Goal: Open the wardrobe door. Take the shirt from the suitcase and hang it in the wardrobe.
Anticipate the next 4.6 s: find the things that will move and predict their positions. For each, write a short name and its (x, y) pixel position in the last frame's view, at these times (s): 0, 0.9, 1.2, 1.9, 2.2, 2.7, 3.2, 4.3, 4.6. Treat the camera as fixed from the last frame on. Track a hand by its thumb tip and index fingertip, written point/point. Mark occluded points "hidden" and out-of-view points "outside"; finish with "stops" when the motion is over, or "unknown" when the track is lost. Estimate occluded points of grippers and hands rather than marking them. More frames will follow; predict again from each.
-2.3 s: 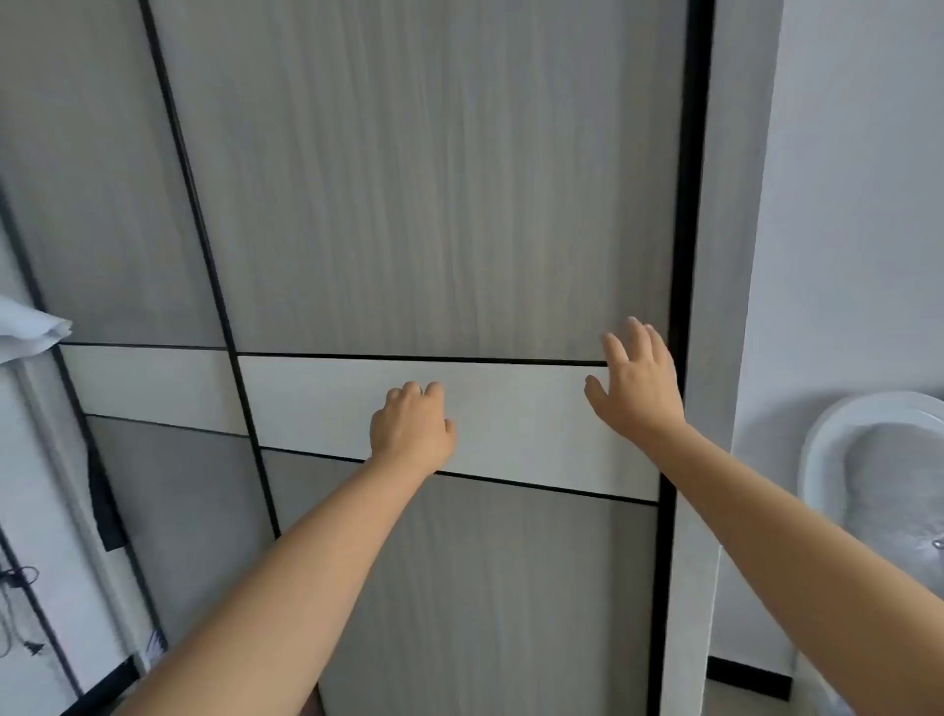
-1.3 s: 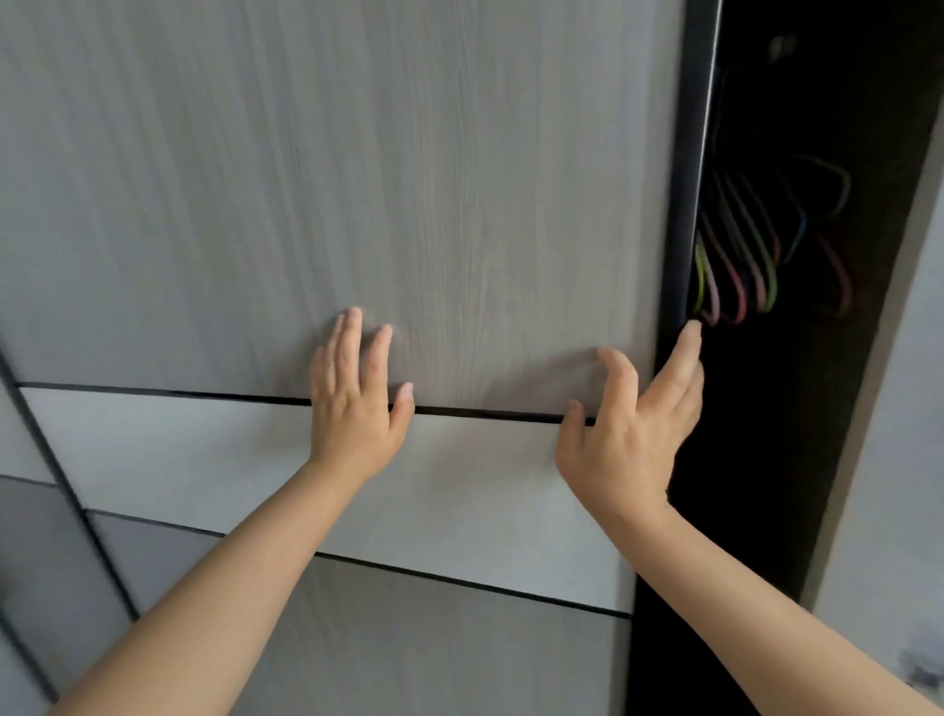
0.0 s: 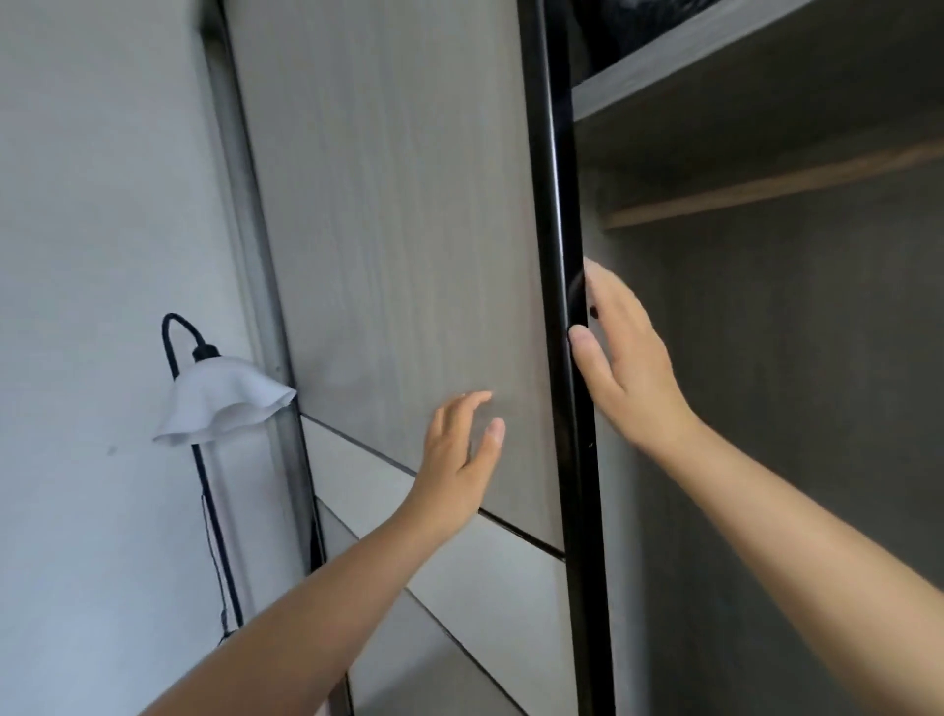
gray sliding wardrobe door: (420, 384) (365, 400) (364, 417) outside stops
left hand: (499, 414)/(493, 389) (441, 409)/(415, 377) (439, 413)/(418, 379) outside outside unknown
right hand: (567, 322)/(567, 275) (449, 314)/(478, 254) (454, 316)/(472, 266) outside outside outside unknown

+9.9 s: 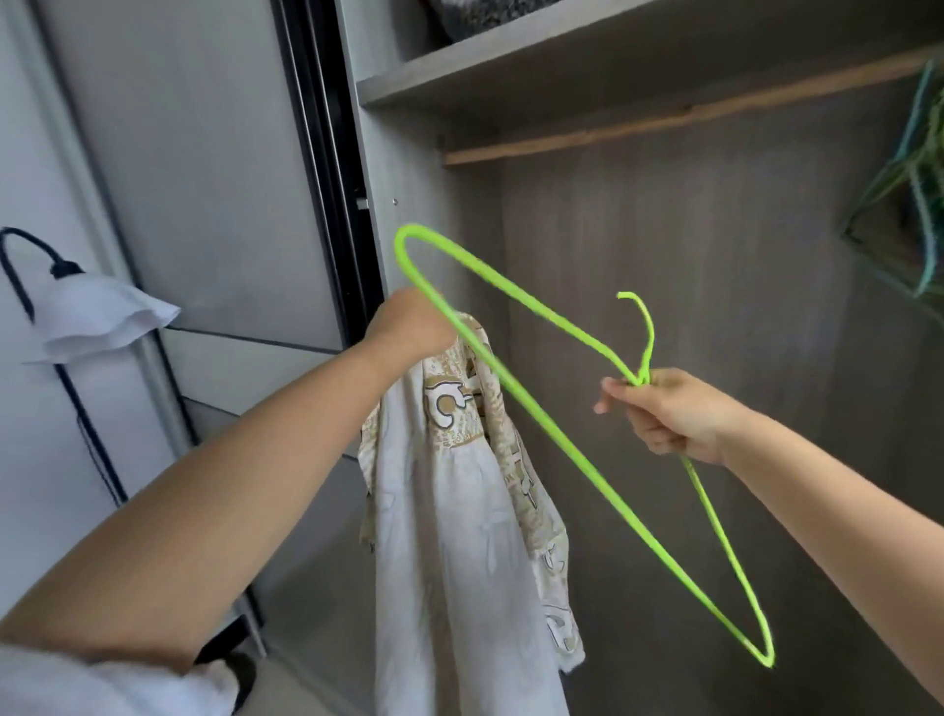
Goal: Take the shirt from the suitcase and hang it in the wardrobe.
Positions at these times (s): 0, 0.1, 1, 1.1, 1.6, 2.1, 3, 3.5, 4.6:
beige letter-print shirt: (465, 524) (442, 529) (373, 565) (369, 563) (357, 562) (368, 549) (380, 487) (374, 493) (430, 516)
lime green hanger: (605, 421) (618, 397) (524, 404) (517, 404) (517, 407) (502, 438) (494, 272) (430, 277) (450, 389)
left hand: (443, 323)/(432, 343) (433, 324)/(417, 333) (355, 357)/(350, 361) (349, 356)/(346, 358) (337, 367)/(327, 380) (368, 367)/(357, 387) (417, 228)/(378, 237) (337, 246)/(300, 271) (384, 326)/(336, 344)
right hand: (595, 387)/(600, 413) (608, 374)/(606, 390) (521, 356)/(535, 386) (518, 354)/(537, 384) (510, 355)/(535, 390) (491, 386)/(513, 418) (465, 422)/(473, 425) (489, 388)/(509, 407) (554, 400)/(575, 395)

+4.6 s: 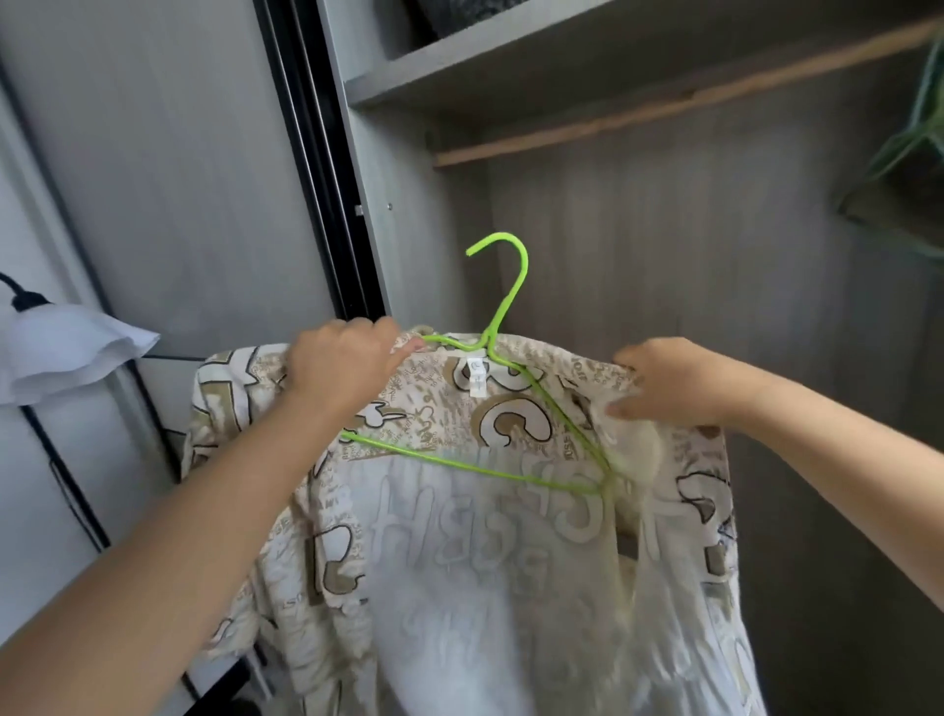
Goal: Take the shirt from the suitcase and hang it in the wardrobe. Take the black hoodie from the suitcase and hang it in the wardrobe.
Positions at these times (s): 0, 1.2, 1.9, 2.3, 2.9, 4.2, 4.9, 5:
beige letter-print shirt: (479, 539) (540, 496) (601, 442) (560, 410) (464, 317) (453, 547) stops
lime green hanger: (484, 399) (523, 333) (575, 281) (529, 228) (450, 154) (473, 196) hidden hidden
left hand: (407, 336)/(356, 359) (478, 298)/(432, 328) (598, 268)/(600, 285) (556, 259)/(546, 270) (455, 193)/(446, 187) (377, 291)/(368, 278) outside outside
right hand: (601, 401)/(620, 394) (617, 326)/(629, 352) (641, 308)/(630, 306) (634, 263)/(638, 266) (543, 173)/(541, 127) (492, 291)/(483, 276) outside outside

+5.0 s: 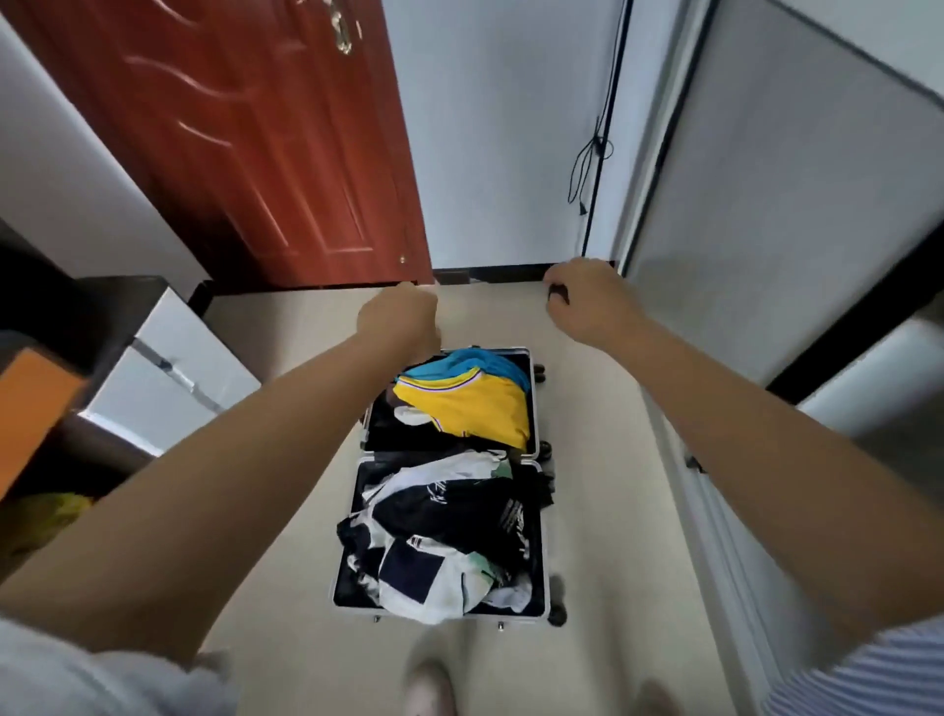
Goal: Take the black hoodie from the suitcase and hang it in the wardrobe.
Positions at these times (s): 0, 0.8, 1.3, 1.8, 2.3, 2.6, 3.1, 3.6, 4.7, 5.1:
black printed hoodie: (457, 514) (457, 514) (454, 518) (441, 493) (416, 512) (418, 473) (424, 343) (441, 194) outside hidden
left hand: (425, 320)/(422, 307) (385, 532)/(384, 533) (420, 527)/(421, 535) (418, 482)/(424, 470) (394, 474)/(411, 487) (382, 437)/(396, 438) (362, 277)/(385, 289) (356, 91)/(381, 59) outside unknown
right hand: (550, 289)/(545, 280) (460, 540)/(467, 521) (494, 529)/(491, 528) (498, 544)/(482, 550) (453, 518)/(450, 495) (461, 475)/(462, 474) (441, 324)/(442, 297) (517, 129)/(514, 98) unknown

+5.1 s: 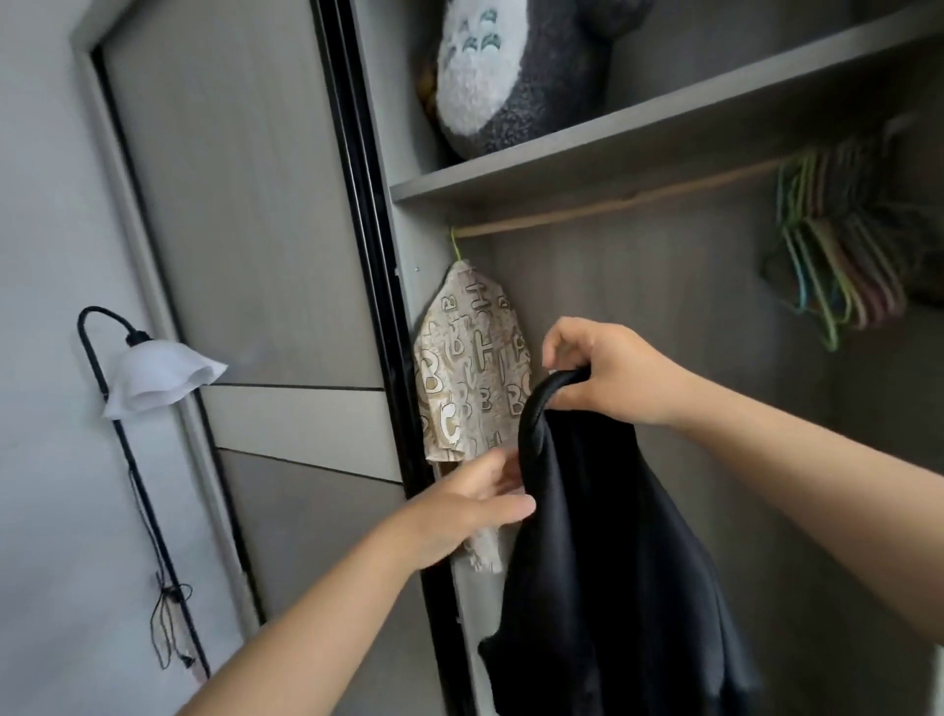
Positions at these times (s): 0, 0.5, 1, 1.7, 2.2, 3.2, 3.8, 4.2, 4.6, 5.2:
black printed hoodie: (612, 568) (796, 562) (689, 510) (558, 418) (548, 418) (525, 414) outside stops
light blue hanger: (792, 258) (792, 258) (792, 258) (759, 255) (668, 283) (609, 330) (594, 455) (545, 558) outside outside
left hand: (544, 513)/(554, 455) (630, 419)/(607, 451) (599, 442)/(574, 425) (543, 342)/(545, 338) (536, 345)/(526, 336) (518, 352)/(512, 355) (437, 490)/(432, 504) (437, 622)/(423, 641) outside outside
right hand: (537, 400)/(548, 373) (714, 416)/(730, 411) (757, 494)/(783, 486) (784, 268)/(805, 251) (703, 302)/(710, 317) (605, 315)/(624, 330) (589, 436)/(598, 439) (536, 549)/(551, 553) outside outside

